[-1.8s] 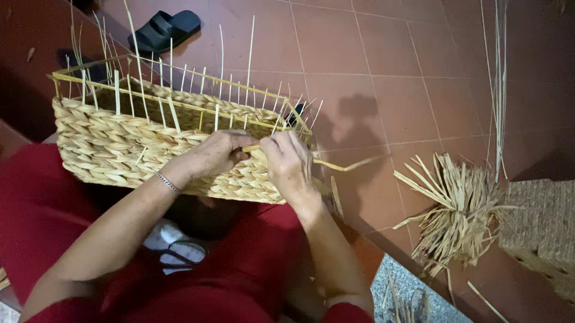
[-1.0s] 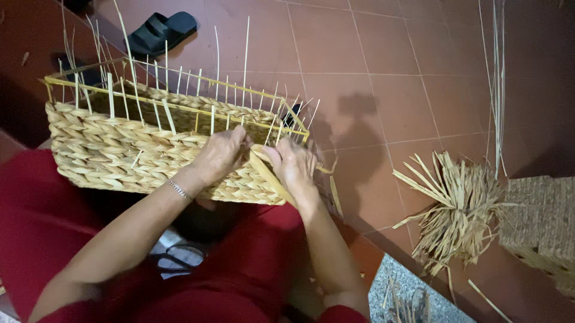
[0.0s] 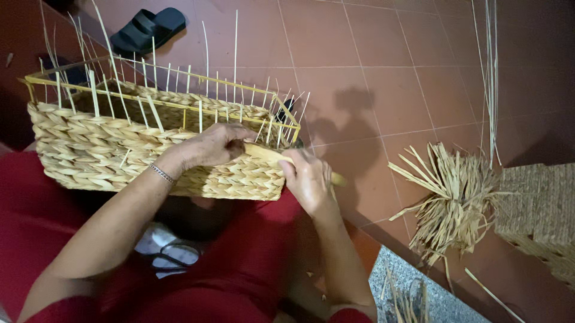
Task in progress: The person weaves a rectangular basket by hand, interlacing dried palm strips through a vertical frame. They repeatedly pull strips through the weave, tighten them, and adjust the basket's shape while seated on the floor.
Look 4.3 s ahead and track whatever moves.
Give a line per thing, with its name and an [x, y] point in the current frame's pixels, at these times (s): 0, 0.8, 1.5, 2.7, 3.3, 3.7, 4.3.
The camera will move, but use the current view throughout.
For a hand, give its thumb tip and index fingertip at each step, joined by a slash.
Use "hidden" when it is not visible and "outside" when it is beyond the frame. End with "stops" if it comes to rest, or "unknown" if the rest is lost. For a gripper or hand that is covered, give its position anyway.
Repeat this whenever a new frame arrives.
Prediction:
dried palm strip: [274, 156] [270, 141] [277, 151] [282, 146] [279, 171] [285, 161] [291, 169]
left hand: [240, 151]/[257, 137] [249, 155]/[247, 145] [254, 137]/[259, 121] [268, 157]/[269, 142] [260, 156]/[256, 145] [264, 139]/[267, 117] [272, 150]/[280, 139]
right hand: [280, 161]/[283, 155] [264, 144]/[278, 140] [284, 165]/[295, 154] [291, 147]/[293, 144] [276, 153]/[289, 155] [291, 162]/[293, 162] [294, 179]/[297, 173]

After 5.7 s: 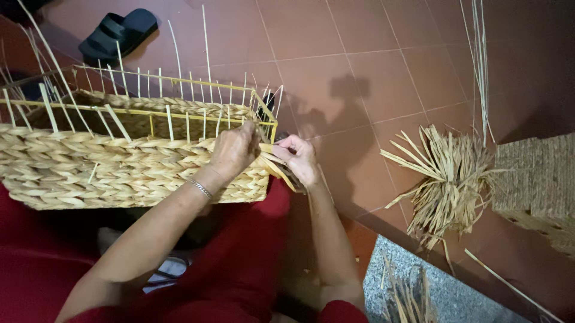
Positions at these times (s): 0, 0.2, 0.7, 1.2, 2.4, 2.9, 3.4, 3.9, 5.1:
rectangular woven basket: [132, 151] [129, 150] [136, 150] [131, 149] [137, 149] [146, 150] [139, 150] stops
dried palm strip: [274, 154] [275, 148] [285, 156] [304, 85] [283, 135] [294, 137] [304, 145] [303, 129] [286, 156]
left hand: [255, 140]/[255, 127] [257, 138]/[262, 119] [263, 160]/[271, 142] [268, 133]/[258, 123] [200, 230]/[220, 211] [26, 177]/[12, 159] [38, 152]/[10, 144] [40, 152]/[49, 157] [259, 152]/[271, 148]
right hand: [273, 148]/[276, 146] [283, 154]/[291, 146] [289, 159]/[285, 153] [281, 136]/[280, 130] [287, 138]/[287, 132] [305, 127]/[296, 125] [336, 143]/[320, 140] [284, 135]/[284, 131] [295, 160]/[291, 156]

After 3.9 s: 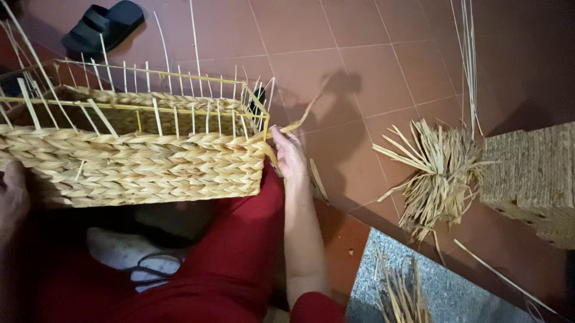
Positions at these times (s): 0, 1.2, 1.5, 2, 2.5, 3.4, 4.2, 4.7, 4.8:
rectangular woven basket: [128, 148] [124, 148] [124, 148] [121, 142] [183, 108] [121, 176] [64, 212] [72, 207] [68, 208]
dried palm strip: [295, 124] [279, 151] [273, 139] [282, 140] [217, 58] [120, 167] [45, 181] [56, 179] [47, 181]
left hand: [20, 151]/[30, 157] [251, 148]/[263, 143] [266, 139]/[264, 142] [265, 128]/[263, 136] [94, 30]/[92, 52] outside [28, 200]/[29, 175] outside outside
right hand: [276, 130]/[275, 126] [287, 155]/[284, 151] [279, 131]/[276, 127] [287, 141]/[282, 139] [279, 120]/[287, 103] [234, 196]/[249, 165] [23, 197]/[21, 189] [72, 196]/[83, 167] [59, 186]/[77, 176]

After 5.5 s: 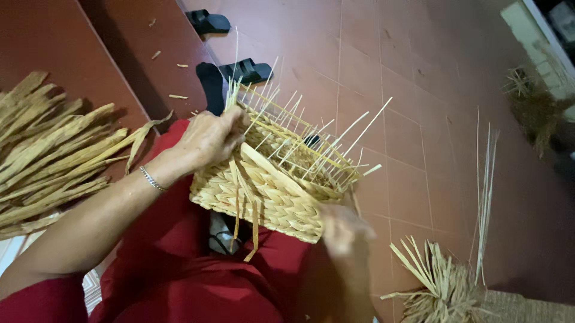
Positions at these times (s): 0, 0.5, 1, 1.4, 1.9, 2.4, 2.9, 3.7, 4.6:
rectangular woven basket: [271, 172] [269, 174] [272, 175] [273, 175] [270, 172] [270, 171] [268, 165] [263, 164] [268, 173]
dried palm strip: [283, 177] [290, 179] [282, 175] [257, 154] [262, 180] [269, 173] [270, 180] [260, 174] [249, 183]
left hand: [240, 136]/[241, 124] [238, 145]/[247, 136] [242, 148]/[270, 135] [246, 174]/[268, 148] [251, 156]/[249, 151] [256, 142]/[260, 127] [70, 152]/[62, 150] [90, 146]/[89, 140] [259, 220]/[245, 237]
right hand: [328, 219]/[327, 210] [321, 210]/[328, 204] [256, 181]/[257, 168] [268, 153]/[270, 150] [268, 157]/[283, 161] [284, 172]/[291, 183] [300, 177]/[313, 170] [281, 186]/[285, 183] [307, 191]/[295, 190]

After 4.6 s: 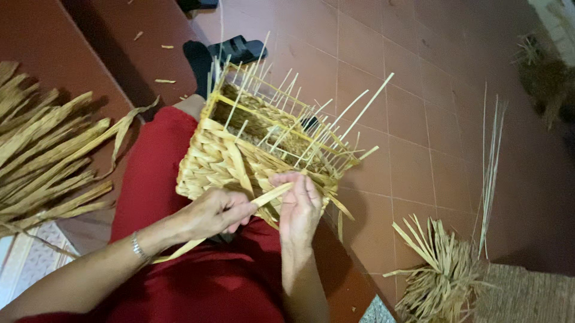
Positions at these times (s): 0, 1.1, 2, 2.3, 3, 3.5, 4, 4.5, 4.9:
dried palm strip: [239, 166] [239, 166] [235, 170] [235, 164] [269, 172] [270, 189] [267, 191] [268, 183] [269, 179]
dried palm strip: [265, 199] [351, 244] [298, 185] [302, 183] [279, 162] [280, 152] [269, 166] [285, 167] [292, 174]
left hand: [253, 209]/[238, 226] [207, 230]/[209, 212] [219, 159]/[220, 147] [227, 145]/[226, 137] [244, 164]/[262, 143] [253, 156]/[254, 140] [251, 143]/[248, 131] [266, 153]/[255, 148] [264, 148]/[266, 149]
right hand: [302, 176]/[288, 176] [572, 223]/[557, 214] [239, 144]/[244, 146] [237, 141]/[241, 144] [287, 168]/[292, 165] [281, 157]/[291, 150] [277, 169]/[280, 171] [260, 186]/[277, 167] [272, 181]/[274, 173]

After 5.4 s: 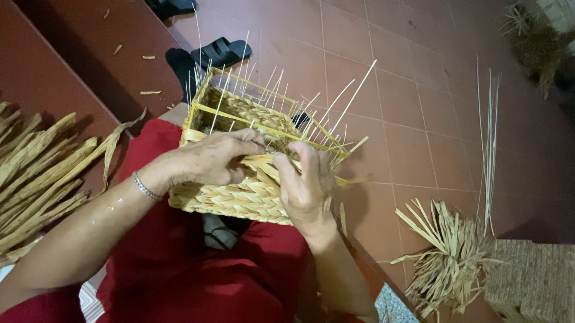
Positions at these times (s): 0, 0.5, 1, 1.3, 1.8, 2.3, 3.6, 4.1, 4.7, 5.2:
rectangular woven basket: [252, 157] [253, 156] [251, 157] [250, 155] [254, 158] [254, 156] [252, 150] [255, 143] [252, 148] [252, 149]
dried palm strip: [263, 163] [267, 163] [283, 191] [281, 202] [272, 187] [273, 184] [263, 188] [265, 186] [263, 179] [257, 165]
dried palm strip: [272, 173] [276, 172] [267, 155] [281, 159] [279, 167] [290, 175] [273, 119] [272, 126] [269, 162] [269, 170]
left hand: [240, 173]/[265, 154] [253, 170]/[268, 150] [269, 177]/[265, 149] [262, 161]/[272, 146] [250, 171]/[250, 160] [260, 153]/[260, 115] [246, 117]/[250, 119] [254, 155]/[268, 160] [256, 146]/[260, 154] [258, 139]/[254, 139]
right hand: [283, 164]/[280, 155] [284, 166]/[282, 157] [276, 148]/[283, 151] [291, 154]/[292, 158] [269, 160]/[286, 163] [291, 194]/[294, 186] [270, 178]/[271, 170] [263, 176]/[266, 163] [258, 170]/[276, 166] [263, 176]/[270, 171]

